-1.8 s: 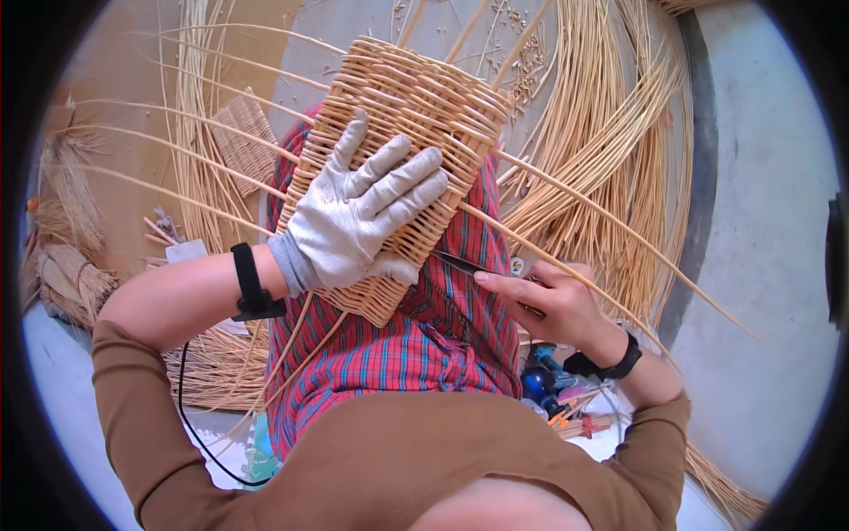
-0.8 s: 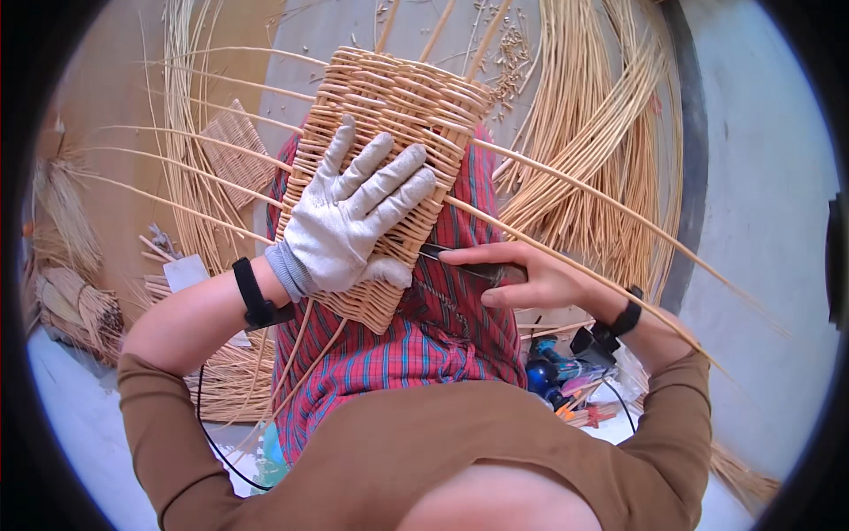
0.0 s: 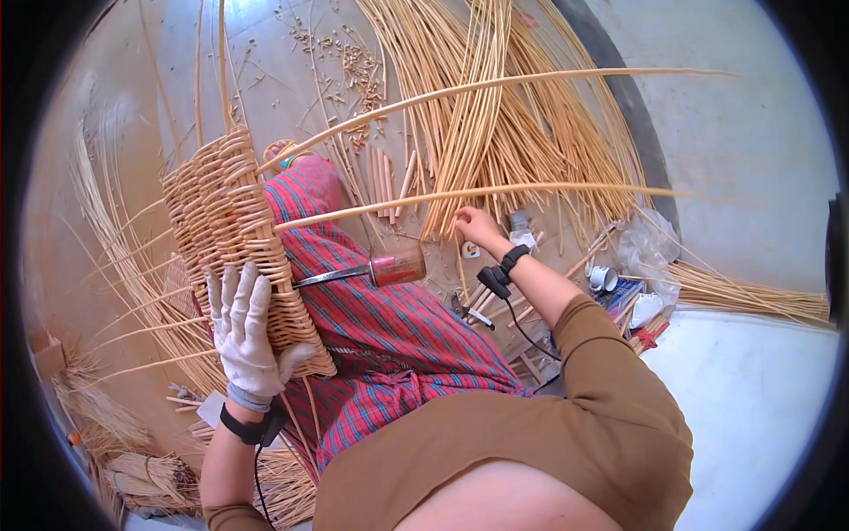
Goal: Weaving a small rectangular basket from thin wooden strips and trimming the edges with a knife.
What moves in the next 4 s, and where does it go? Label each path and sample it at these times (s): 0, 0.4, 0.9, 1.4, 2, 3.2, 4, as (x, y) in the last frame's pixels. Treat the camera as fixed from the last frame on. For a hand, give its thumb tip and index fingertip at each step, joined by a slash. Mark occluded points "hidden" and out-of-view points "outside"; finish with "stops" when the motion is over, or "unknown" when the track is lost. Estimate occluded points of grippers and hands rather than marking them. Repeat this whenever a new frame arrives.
rectangular woven basket base: (243, 255) (245, 255) (247, 265) (242, 258) (225, 268) (251, 265) (253, 257)
thin wooden strip: hidden hidden (517, 191) (477, 127) hidden hidden hidden
left hand: (318, 345)/(262, 275) (299, 336)/(248, 273) (302, 318)/(240, 263) (293, 319)/(245, 272) (282, 341)/(235, 294) (302, 322)/(275, 278) (308, 320)/(270, 272)
right hand: (449, 224)/(449, 214) (466, 193)/(474, 185) (476, 286)/(476, 273) (450, 197)/(445, 195) (440, 205)/(452, 202) (406, 259)/(420, 250) (390, 282)/(364, 254)

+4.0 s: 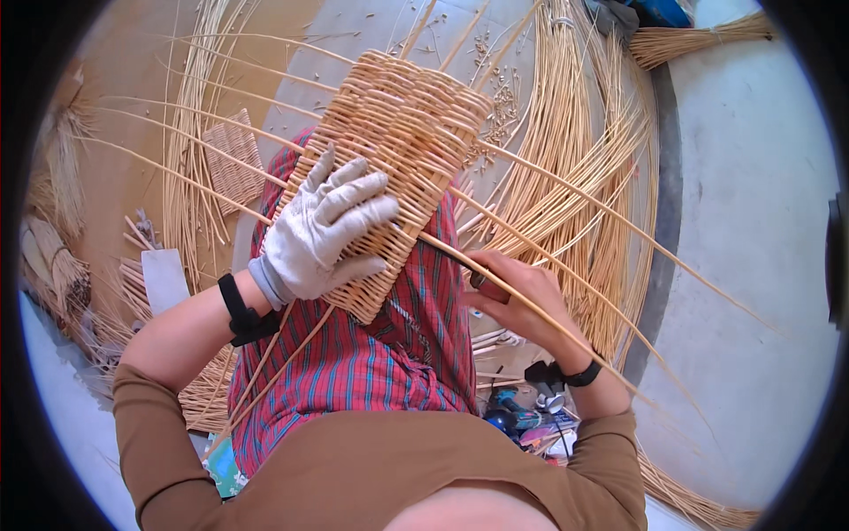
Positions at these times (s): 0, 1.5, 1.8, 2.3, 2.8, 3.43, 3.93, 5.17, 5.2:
rectangular woven basket base: (382, 179) (384, 193) (389, 187) (384, 176) (376, 178) (368, 155) (380, 167) stops
knife with wooden handle: (472, 272) (454, 319) (456, 309) (450, 298) (444, 294) (482, 287) (482, 287) (469, 278) (471, 279)
thin wooden strip: hidden hidden hidden hidden hidden (574, 228) (595, 212) (587, 320) (589, 323)
left hand: (374, 265)/(394, 204) (374, 296)/(396, 186) (375, 296)/(408, 191) (375, 299)/(407, 200) (372, 294)/(406, 195) (344, 306)/(392, 210) (367, 305)/(407, 200) stops
right hand: (470, 287)/(464, 252) (463, 348)/(451, 313) (472, 332)/(450, 306) (468, 330)/(438, 299) (451, 332)/(418, 284) (482, 283)/(492, 275) (527, 272)/(527, 272) (475, 272)/(451, 264) (473, 272)/(449, 260)

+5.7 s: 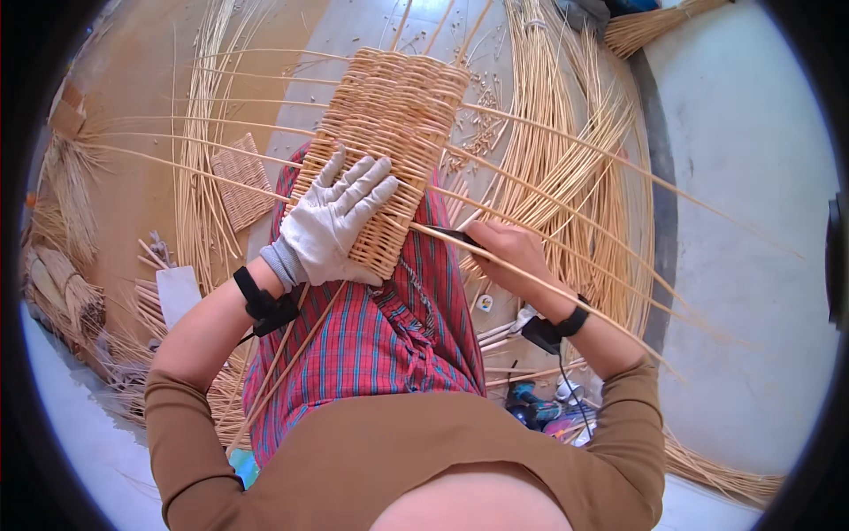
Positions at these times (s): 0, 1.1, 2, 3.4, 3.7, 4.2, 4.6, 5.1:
rectangular woven basket base: (378, 159) (381, 151) (368, 151) (376, 139) stops
knife with wooden handle: (464, 240) (454, 283) (454, 272) (464, 269) (464, 269) (464, 269) (464, 269) (453, 257)
thin wooden strip: hidden hidden hidden hidden (552, 223) (581, 310) (574, 306) (572, 300)
left hand: (376, 284)/(397, 178) (388, 268)/(410, 160) (387, 268)/(414, 173) (381, 262)/(401, 154) (379, 264)/(395, 151) (393, 259)/(408, 152) (392, 262)/(410, 156) unknown
right hand: (464, 260)/(469, 246) (470, 313)/(451, 280) (466, 309)/(440, 271) (502, 259)/(505, 258) (521, 269)/(519, 265) (485, 283)/(508, 278) (474, 281)/(493, 277) (453, 261)/(427, 238)

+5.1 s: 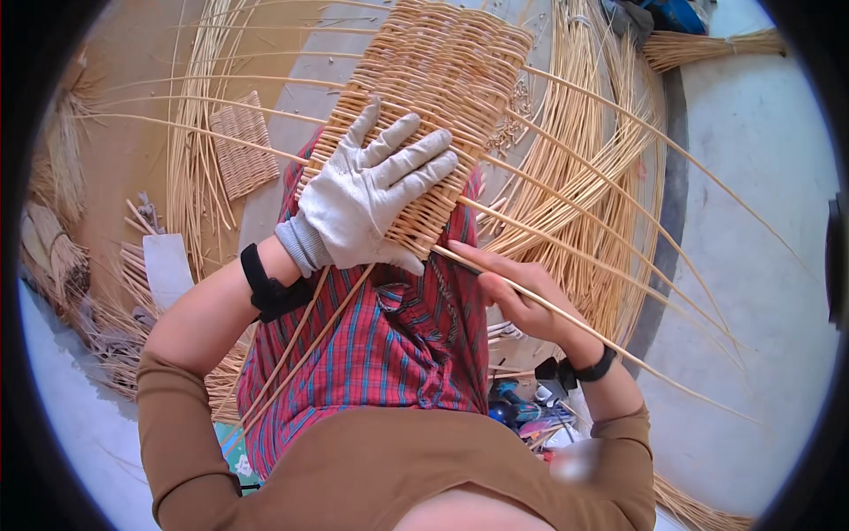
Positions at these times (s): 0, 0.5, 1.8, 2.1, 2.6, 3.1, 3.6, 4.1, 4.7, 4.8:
rectangular woven basket base: (416, 128) (416, 129) (407, 112) (425, 104) (474, 134) (477, 123) (497, 135) (509, 149) (521, 149) (530, 141)
knife with wooden handle: (480, 273) (490, 294) (514, 212) (536, 249) (554, 291) (659, 161) hidden hidden (549, 232) (551, 239)
thin wooden strip: (590, 332) (575, 344) (562, 294) stops
right hand: (480, 278)/(455, 248) (506, 283)/(477, 260) (509, 232)/(523, 228) (519, 265)/(541, 258) (533, 274)/(551, 266) (649, 151)/(650, 137) (566, 183)/(558, 179) (539, 207)/(533, 206) (540, 212)/(535, 211) (534, 218)/(532, 219)

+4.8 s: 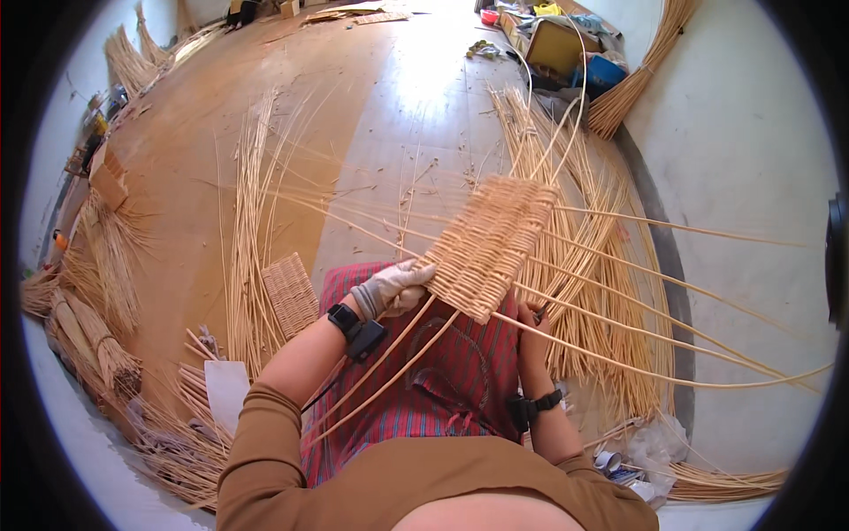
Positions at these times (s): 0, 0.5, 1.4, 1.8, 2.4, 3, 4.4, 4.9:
rectangular woven basket base: (488, 247) (461, 174) (383, 97) (346, 67) (346, 179) (356, 193) hidden (177, 38)
knife with wooden handle: (540, 315) (527, 341) (532, 309) (513, 311) (509, 308) (517, 290) (471, 322) (470, 369)
left hand: (428, 260)/(426, 274) (416, 203)/(404, 190) (321, 152)/(315, 125) (270, 138)/(267, 117) (298, 234)/(289, 215) (298, 254)/(288, 236) unknown
right hand: (521, 303)/(521, 305) (511, 335)/(510, 336) (512, 316)/(516, 312) (499, 320)/(502, 314) (491, 320)/(496, 311) (495, 303)/(503, 294) (457, 341)/(459, 328) (458, 399)/(453, 373)

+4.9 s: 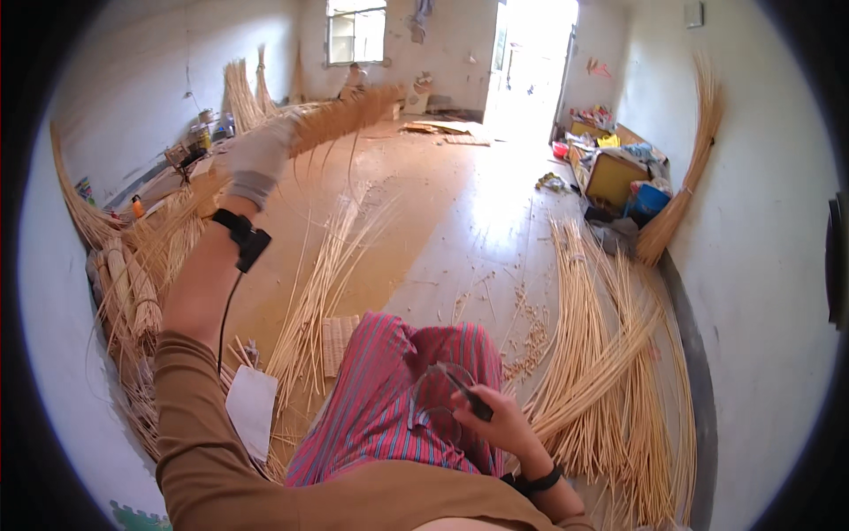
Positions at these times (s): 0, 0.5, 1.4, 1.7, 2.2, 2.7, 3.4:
rectangular woven basket base: (338, 117) (426, 317) (436, 327) (437, 331) (440, 330) stops
knife with wooden handle: (470, 396) (516, 393) (457, 418) (464, 419) (474, 420) stops
thin wooden strip: hidden (500, 425) (543, 445) (547, 442) (467, 422) stops
left hand: (279, 137)/(287, 118) (410, 383)/(416, 350) (390, 412)/(417, 381) (401, 401)/(447, 347) (408, 404)/(447, 342) stops
right hand: (453, 417)/(456, 398) (504, 402)/(503, 393) (472, 431)/(470, 409) (477, 428)/(476, 410) (479, 424)/(478, 394) (476, 425)/(464, 402) (478, 423)/(466, 402)

